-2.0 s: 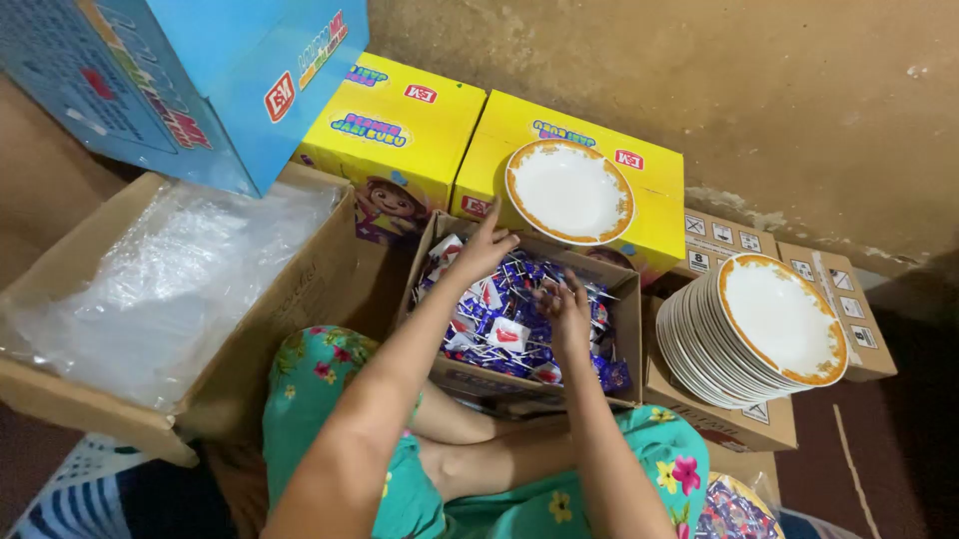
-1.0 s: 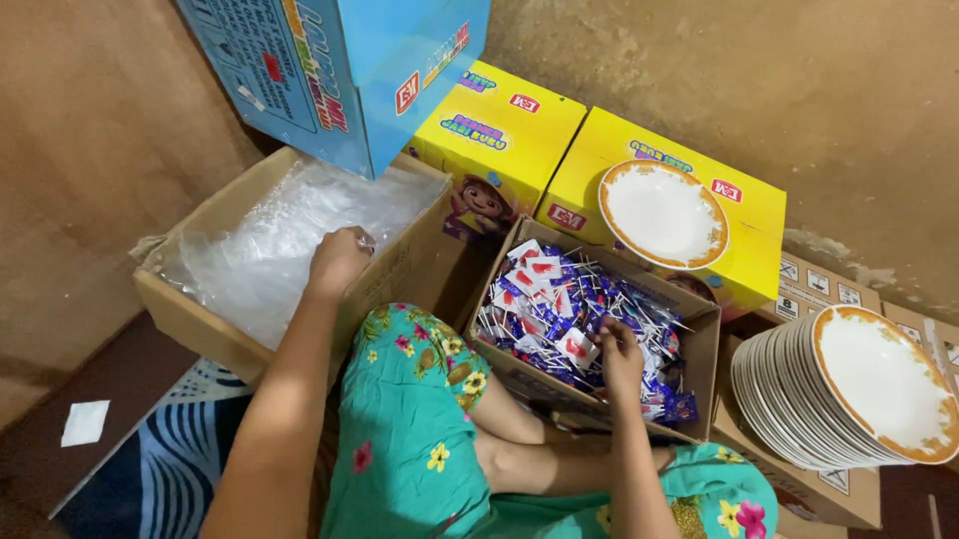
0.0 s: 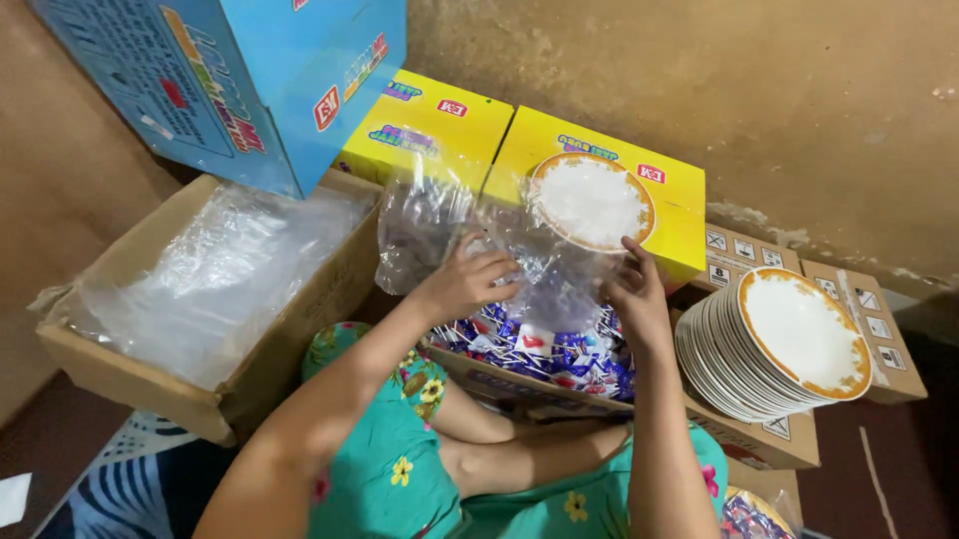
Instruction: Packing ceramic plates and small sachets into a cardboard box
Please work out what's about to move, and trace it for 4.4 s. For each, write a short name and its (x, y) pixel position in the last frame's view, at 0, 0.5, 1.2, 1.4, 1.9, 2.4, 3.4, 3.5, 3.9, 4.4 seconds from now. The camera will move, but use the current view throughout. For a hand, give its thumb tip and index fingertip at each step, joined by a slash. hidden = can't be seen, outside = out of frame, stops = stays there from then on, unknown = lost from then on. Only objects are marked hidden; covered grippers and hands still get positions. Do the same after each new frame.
white ceramic plate with orange rim: (592, 202) (592, 202) (590, 207) (582, 254) (545, 361) (561, 357) (586, 301) (590, 285) (578, 267) (590, 229)
clear plastic bag: (487, 247) (564, 182) (560, 188) (573, 207) (577, 206) (585, 241) (585, 244) (586, 240) (582, 233) (589, 232)
left hand: (508, 285)/(515, 289) (527, 243)/(527, 240) (523, 243)/(518, 236) (520, 231)/(517, 230) (535, 246)/(532, 243) (533, 276)/(533, 272) (535, 327)/(551, 303) (542, 332)/(566, 307) (512, 308)/(540, 295) (526, 300)/(547, 287)
right hand: (598, 286)/(630, 240) (576, 277)/(592, 245) (604, 245)/(636, 236) (600, 293)/(638, 282) (614, 381)/(623, 348) (622, 389)/(635, 355) (590, 345)/(627, 343) (590, 327)/(625, 333) (610, 309)/(614, 305) (602, 263)/(613, 260)

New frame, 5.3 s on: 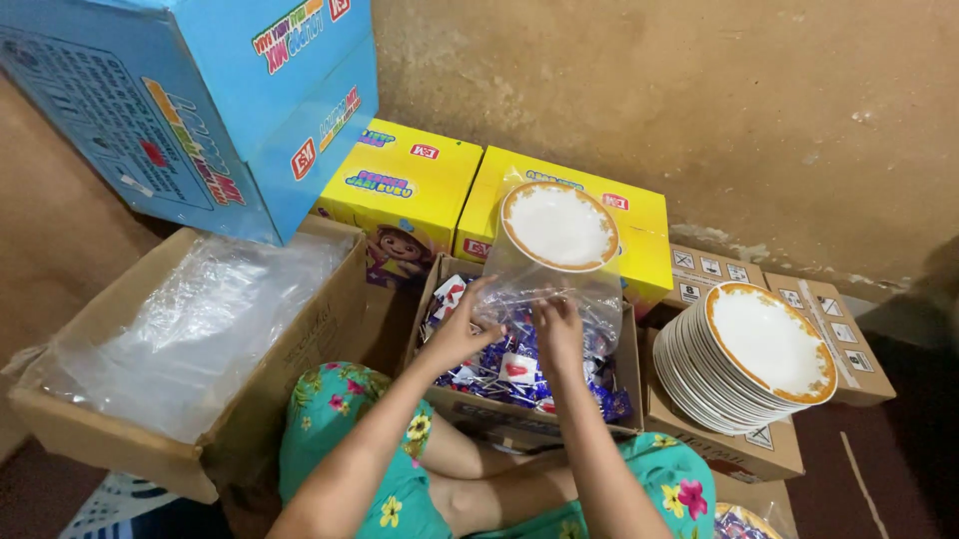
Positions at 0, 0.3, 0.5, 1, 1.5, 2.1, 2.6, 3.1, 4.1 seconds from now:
left hand: (508, 335)/(498, 275) (508, 317)/(507, 285) (501, 299)/(503, 273) (501, 318)/(507, 315) (493, 243)/(503, 252) (497, 239)/(496, 255) (525, 289)/(517, 260) (489, 281)/(490, 273) (492, 272)/(491, 271)
right hand: (539, 301)/(548, 286) (560, 338)/(593, 310) (628, 316)/(636, 307) (630, 309)/(626, 301) (599, 296)/(606, 315) (607, 309)/(613, 298) (573, 312)/(606, 291) (627, 317)/(632, 309) (633, 311)/(633, 310)

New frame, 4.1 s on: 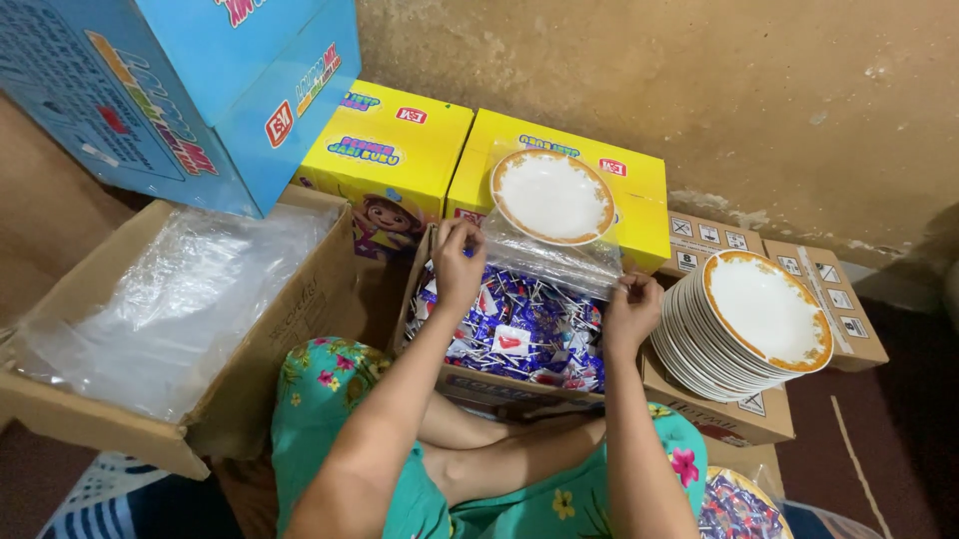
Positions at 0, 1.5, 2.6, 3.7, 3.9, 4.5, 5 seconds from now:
white ceramic plate with orange rim: (551, 196) (551, 196) (551, 196) (551, 217) (549, 214) stops
left hand: (480, 244)/(479, 243) (481, 218)/(497, 224) (495, 222)/(490, 214) (501, 239)/(501, 249) (485, 223)/(493, 229) (483, 215)/(498, 235) (473, 213)/(468, 212)
right hand: (627, 282)/(627, 280) (627, 240)/(605, 241) (610, 252)/(616, 245) (604, 257)/(613, 270) (601, 246)/(608, 269) (590, 242)/(592, 241) (600, 249)/(611, 238)

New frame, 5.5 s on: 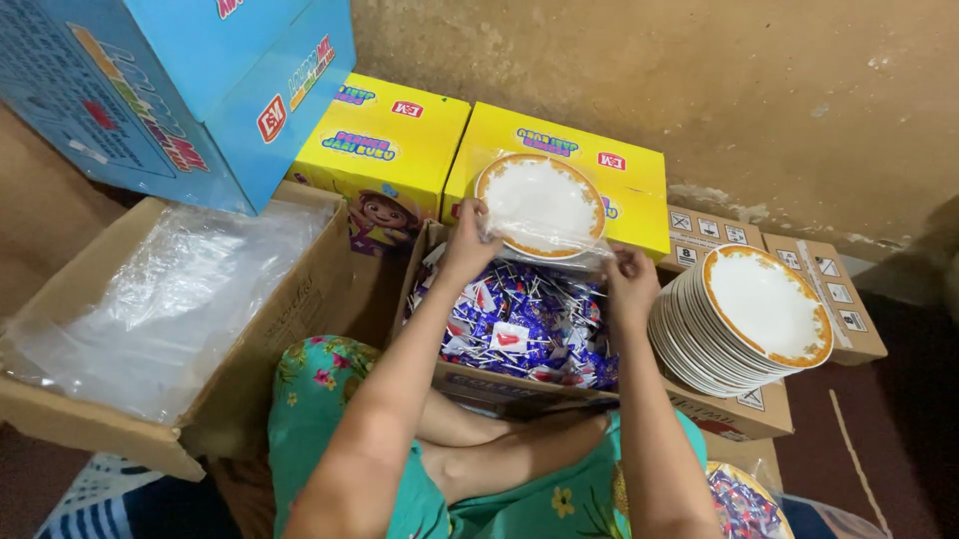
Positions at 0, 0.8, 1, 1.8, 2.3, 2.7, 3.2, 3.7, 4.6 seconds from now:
white ceramic plate with orange rim: (539, 207) (551, 228) (552, 233) (545, 247) (539, 308) (525, 304) stops
clear plastic bag: (541, 207) (551, 231) (552, 234) (546, 231) (540, 292) (527, 288) stops
left hand: (504, 243)/(490, 215) (500, 229)/(503, 234) (494, 226)/(486, 236) (521, 267)/(483, 229) (498, 323)/(486, 290) (479, 321)/(476, 299) (485, 333)/(468, 329) (477, 337)/(471, 306) (452, 320)/(463, 306)
right hand: (600, 262)/(609, 247) (617, 249)/(610, 242) (617, 256)/(608, 249) (597, 261)/(601, 254) (598, 319)/(609, 311) (556, 350)/(574, 306) (581, 347)/(591, 347) (549, 373)/(553, 368) (549, 372)/(547, 370)

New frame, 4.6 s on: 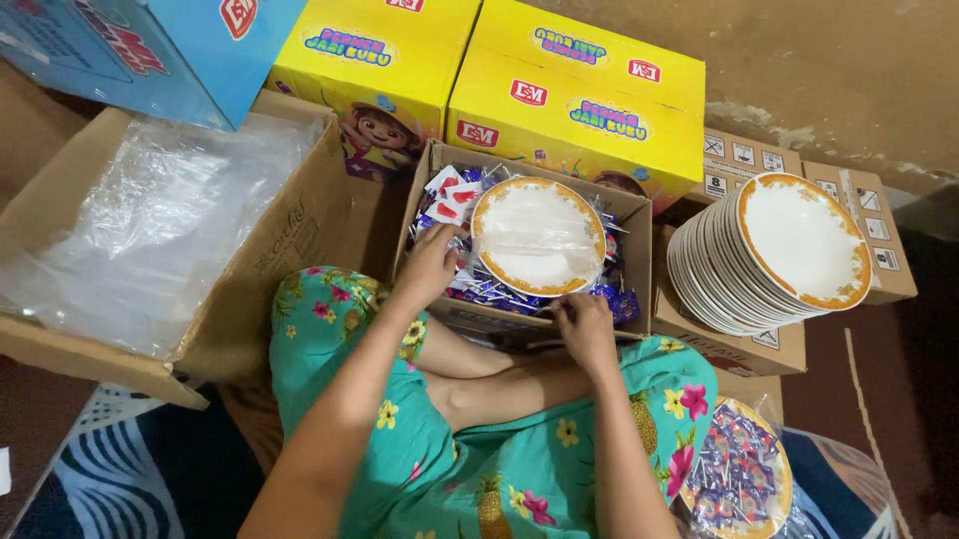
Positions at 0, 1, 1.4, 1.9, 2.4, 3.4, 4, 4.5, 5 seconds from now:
purple and white lollipop sachet: hidden (534, 262) (536, 239) (530, 221) (533, 221) (548, 221) stops
purple and white lollipop sachet: hidden hidden (444, 241) (448, 240) (452, 240) (469, 261) (535, 276) (512, 240) (528, 221)
left hand: (456, 253)/(468, 237) (446, 249)/(445, 245) (434, 236)/(435, 229) (446, 252)/(444, 219) (444, 247)/(438, 210) (459, 260)/(459, 236) (433, 240)/(442, 224) (450, 265)/(461, 247) (456, 254)/(454, 254)
right hand: (559, 309)/(557, 307) (525, 280)/(529, 259) (520, 272)/(525, 257) (512, 266)/(528, 261) (512, 258)/(534, 267) (510, 285)/(505, 274) (572, 296)/(570, 291) (506, 279)/(514, 271) (506, 268)/(517, 264)

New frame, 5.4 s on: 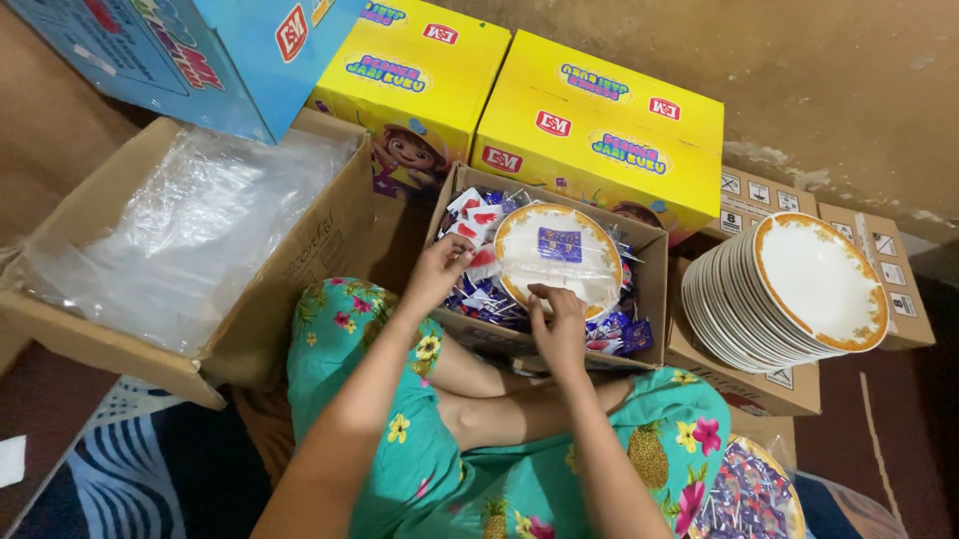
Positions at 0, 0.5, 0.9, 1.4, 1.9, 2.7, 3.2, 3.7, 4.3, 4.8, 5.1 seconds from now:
purple and white lollipop sachet: (479, 260) (451, 234) (479, 254) (514, 282) (547, 288) (530, 245) stops
purple and white lollipop sachet: hidden hidden hidden hidden hidden hidden (494, 241) (554, 288) (530, 298) (540, 301) (563, 285)
left hand: (468, 257)/(472, 249) (463, 239)/(456, 226) (489, 251)/(482, 246) (510, 262)/(507, 265) (468, 276)/(477, 269) (437, 233)/(436, 238) (454, 242)/(456, 242) (522, 287)/(523, 272) (513, 291)/(515, 282) (499, 271)/(498, 266) (464, 264)/(473, 248)
right hand: (535, 300)/(530, 289) (534, 300)/(533, 296) (533, 300)/(529, 292) (532, 306)/(533, 299) (565, 311)/(566, 310) (516, 286)/(529, 282) (527, 290)/(521, 285) (563, 288)/(564, 268) (538, 318)/(558, 293) (567, 326)/(570, 323) (574, 313)/(580, 311)

